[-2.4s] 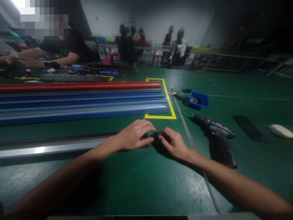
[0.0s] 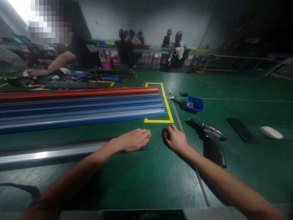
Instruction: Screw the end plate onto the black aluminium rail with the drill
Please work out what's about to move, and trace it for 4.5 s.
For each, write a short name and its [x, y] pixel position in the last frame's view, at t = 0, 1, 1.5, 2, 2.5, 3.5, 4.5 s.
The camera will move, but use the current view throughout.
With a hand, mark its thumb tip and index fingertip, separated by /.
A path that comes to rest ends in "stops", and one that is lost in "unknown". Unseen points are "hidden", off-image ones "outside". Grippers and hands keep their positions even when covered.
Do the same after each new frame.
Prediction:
black cordless drill: [211, 136] [211, 136] [212, 137] [213, 145] [213, 147] [192, 137] [176, 142]
left hand: [149, 141]/[146, 142] [148, 135]/[145, 138] [147, 135]/[144, 137] [147, 131]/[144, 134] [146, 130]/[146, 132] [135, 116]/[133, 121] [134, 125]/[135, 123]
right hand: [166, 134]/[167, 132] [182, 124]/[186, 127] [203, 137]/[220, 136] [209, 148]/[214, 143] [219, 145]/[209, 145] [206, 147]/[190, 136] [181, 148]/[172, 148]

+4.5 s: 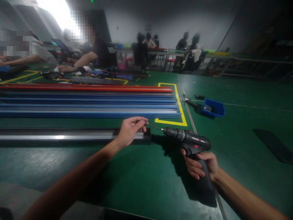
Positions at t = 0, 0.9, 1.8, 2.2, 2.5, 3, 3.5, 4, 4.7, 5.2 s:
black cordless drill: [192, 147] [193, 146] [193, 146] [194, 146] [194, 146] [213, 139] [211, 144] [205, 147] stops
left hand: [146, 122]/[147, 120] [146, 123]/[147, 121] [147, 124]/[148, 121] [150, 129]/[149, 127] [151, 132]/[150, 121] [144, 123]/[149, 112] [154, 132]/[158, 130] [150, 137]/[156, 135] [150, 136]/[155, 136] [151, 136]/[154, 136]
right hand: [197, 155]/[186, 153] [194, 153]/[184, 153] [195, 154]/[185, 153] [198, 153]/[185, 155] [199, 153]/[187, 155] [214, 147]/[203, 148] [212, 154]/[205, 154] [206, 158]/[199, 158] stops

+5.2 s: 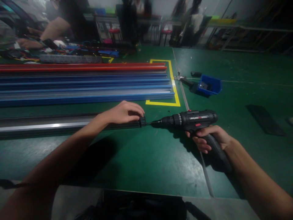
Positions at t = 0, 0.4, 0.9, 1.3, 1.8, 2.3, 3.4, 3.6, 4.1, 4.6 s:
right hand: [198, 135]/[189, 136] [198, 135]/[189, 136] [196, 135]/[187, 137] [196, 136]/[187, 136] [196, 136]/[188, 136] [194, 131]/[190, 134] [195, 133]/[193, 130] [194, 132]/[187, 134] [198, 133]/[186, 138] [196, 135]/[184, 135]

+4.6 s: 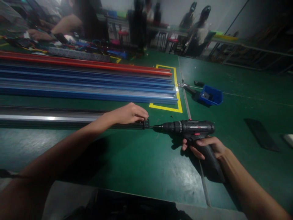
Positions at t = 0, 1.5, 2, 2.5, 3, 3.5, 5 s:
black cordless drill: [195, 133] [185, 126] [183, 129] stops
left hand: [144, 119]/[146, 123] [135, 117]/[137, 122] [134, 116]/[136, 122] [132, 115]/[135, 120] [132, 116]/[134, 121] [132, 116]/[133, 121] [132, 115]/[135, 121]
right hand: [198, 143]/[185, 141] [190, 133]/[179, 136] [186, 138]/[176, 139] [184, 135]/[174, 137] [188, 134]/[174, 137] [191, 131]/[174, 136] [183, 137]/[176, 140]

